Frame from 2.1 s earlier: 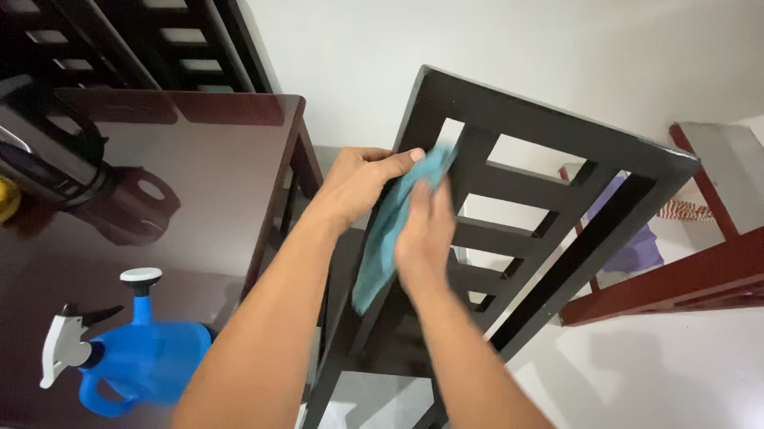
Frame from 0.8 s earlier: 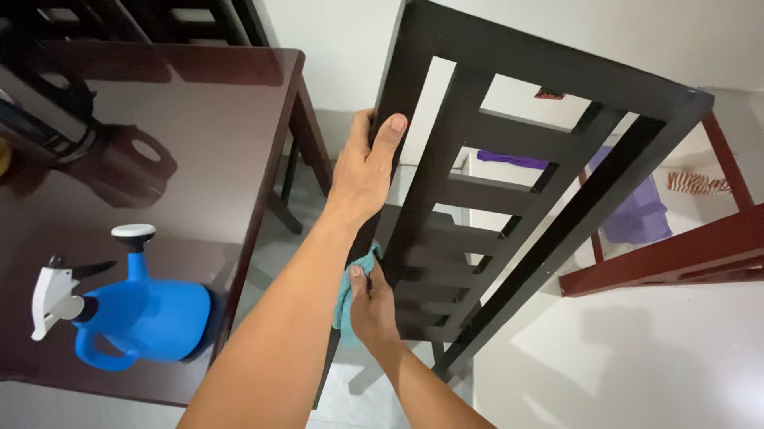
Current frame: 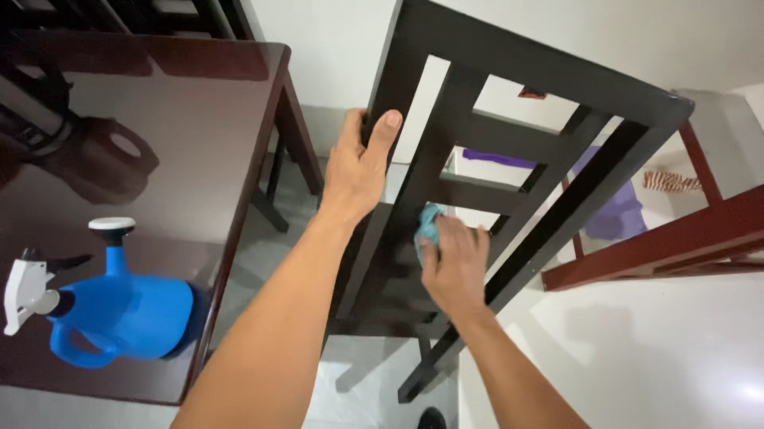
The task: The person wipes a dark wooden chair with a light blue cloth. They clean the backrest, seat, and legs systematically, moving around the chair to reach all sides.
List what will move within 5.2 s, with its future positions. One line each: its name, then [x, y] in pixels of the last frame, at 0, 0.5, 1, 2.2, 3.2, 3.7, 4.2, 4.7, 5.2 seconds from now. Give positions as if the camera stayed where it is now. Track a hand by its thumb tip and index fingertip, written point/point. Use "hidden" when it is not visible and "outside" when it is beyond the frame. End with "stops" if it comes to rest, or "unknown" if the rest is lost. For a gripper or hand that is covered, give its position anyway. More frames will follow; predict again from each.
light blue cloth: [427, 229] [489, 247] [472, 189] [572, 142] [545, 149] [636, 189] [550, 230] [590, 186] [555, 228]
right hand: [429, 244]/[439, 223] [553, 234]/[534, 211] [475, 204]/[486, 184] [607, 145]/[623, 114] [544, 153]/[586, 130] [710, 176]/[668, 202] [533, 251]/[541, 228] [571, 194]/[624, 169] [566, 232]/[594, 212]

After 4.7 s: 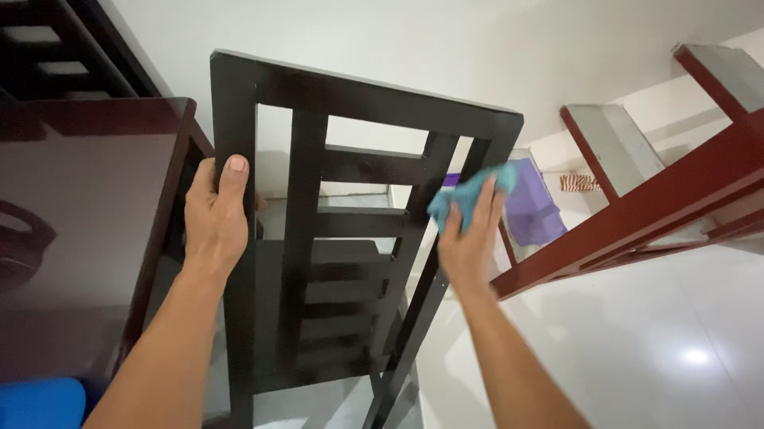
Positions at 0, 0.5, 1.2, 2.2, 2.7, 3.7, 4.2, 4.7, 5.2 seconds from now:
light blue cloth: [468, 197] [452, 239] [445, 219] [423, 280] [361, 237] [339, 271] [332, 305] [329, 306] [395, 286]
left hand: [238, 158]/[249, 175] [235, 152]/[247, 176] [232, 157]/[235, 160] [297, 257]/[281, 251] [297, 252]/[286, 246] [306, 243]/[295, 233] [309, 234]/[289, 229] stops
right hand: [453, 207]/[493, 178] [460, 243]/[484, 219] [434, 212]/[474, 191] [414, 278]/[424, 253] [353, 253]/[356, 222] [326, 295]/[323, 270] [306, 333]/[309, 307] [303, 339]/[306, 307] [411, 301]/[414, 293]

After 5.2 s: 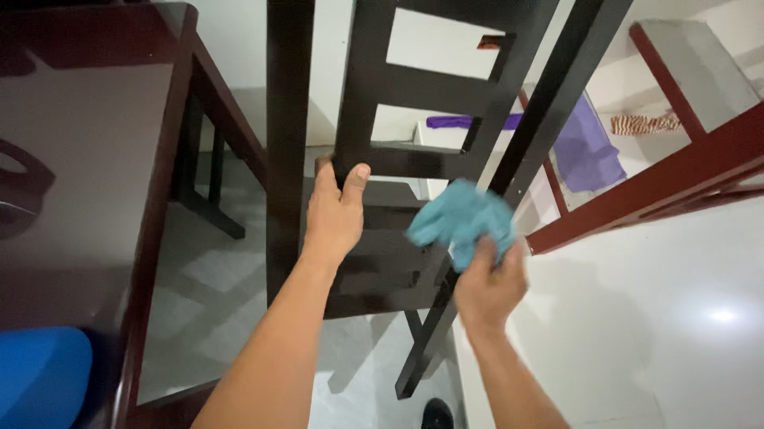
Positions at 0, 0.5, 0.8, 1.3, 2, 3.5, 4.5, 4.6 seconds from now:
light blue cloth: [466, 222] [434, 268] [525, 176] [472, 235] [530, 159] [490, 233] [481, 234] [472, 246]
left hand: [367, 163]/[340, 158] [356, 159]/[334, 155] [346, 161]/[323, 159] [351, 156]/[330, 163] [353, 163]/[331, 164] [368, 149]/[340, 157] [286, 259]/[274, 258] [286, 257]/[276, 258]
right hand: [488, 238]/[488, 228] [440, 287]/[442, 271] [524, 197]/[528, 183] [465, 256]/[478, 228] [530, 161]/[555, 137] [469, 244]/[492, 229] [459, 248]/[484, 228] [460, 264]/[471, 240]

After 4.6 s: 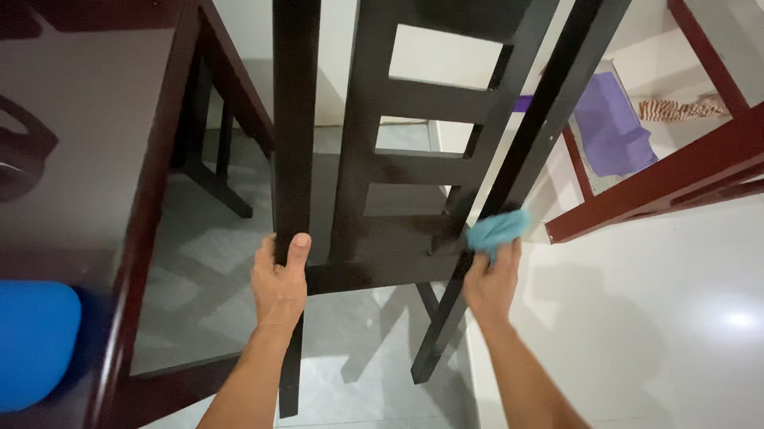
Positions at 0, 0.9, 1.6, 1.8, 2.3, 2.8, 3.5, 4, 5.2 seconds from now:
light blue cloth: [497, 231] [392, 261] [388, 262] [388, 275] [383, 284] [348, 269] [374, 277] [383, 258] [429, 266]
left hand: [305, 234]/[292, 237] [311, 255]/[288, 230] [304, 289]/[263, 252] [297, 294]/[266, 256] [292, 287]/[270, 248] [287, 284]/[272, 246] [288, 290]/[265, 252] stops
right hand: [483, 250]/[496, 225] [359, 280]/[369, 264] [356, 273]/[361, 257] [360, 286]/[360, 272] [363, 297]/[361, 285] [314, 286]/[314, 268] [343, 293]/[351, 271] [341, 259]/[355, 253] [418, 277]/[445, 261]

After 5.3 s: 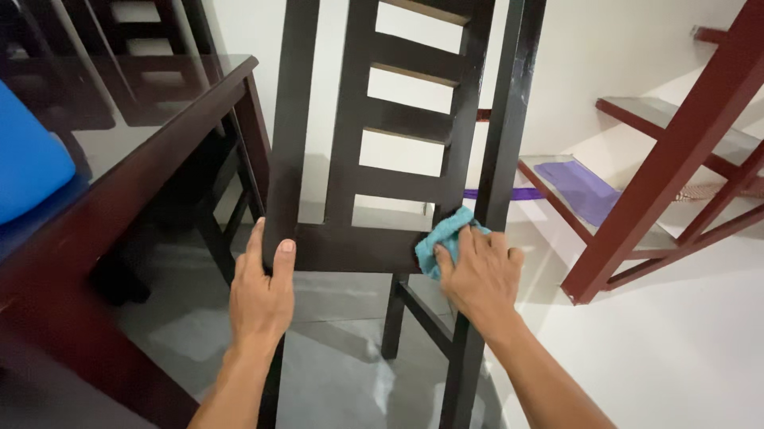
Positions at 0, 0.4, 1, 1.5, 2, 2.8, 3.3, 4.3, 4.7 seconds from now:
light blue cloth: [448, 240] [457, 247] [462, 260] [471, 258] [477, 248] [412, 250] [345, 240] [295, 262] [271, 276]
left hand: [288, 244]/[259, 222] [285, 244]/[255, 222] [287, 242]/[256, 220] [288, 241]/[258, 218] [292, 241]/[263, 217] [295, 240]/[269, 214] [279, 236]/[271, 207] [271, 244]/[229, 213] [211, 249]/[203, 233]
right hand: [436, 249]/[461, 231] [453, 261]/[463, 247] [467, 278]/[468, 264] [472, 279]/[475, 263] [482, 255]/[495, 233] [411, 269]/[423, 230] [327, 257]/[316, 222] [341, 253]/[365, 214] [353, 272]/[355, 221]

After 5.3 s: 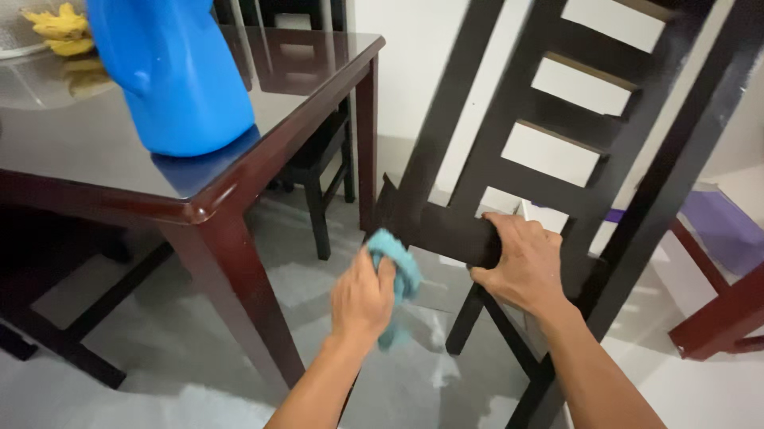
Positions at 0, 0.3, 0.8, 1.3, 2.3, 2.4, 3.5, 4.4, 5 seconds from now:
light blue cloth: [395, 276] [415, 257] [374, 349] [416, 245] [458, 242] [449, 259] [563, 272] [604, 301] [585, 307]
left hand: [388, 260]/[374, 248] [404, 219]/[394, 197] [362, 328]/[347, 306] [414, 215]/[393, 189] [459, 182]/[446, 133] [455, 187]/[422, 118] [448, 184]/[418, 109] [439, 188]/[422, 109] [435, 188]/[418, 111]
right hand: [476, 272]/[485, 220] [477, 270]/[490, 218] [479, 270]/[490, 218] [479, 270]/[491, 217] [481, 276]/[489, 221] [482, 282]/[490, 221] [530, 276]/[555, 244] [590, 294]/[597, 276] [583, 294]/[632, 281]

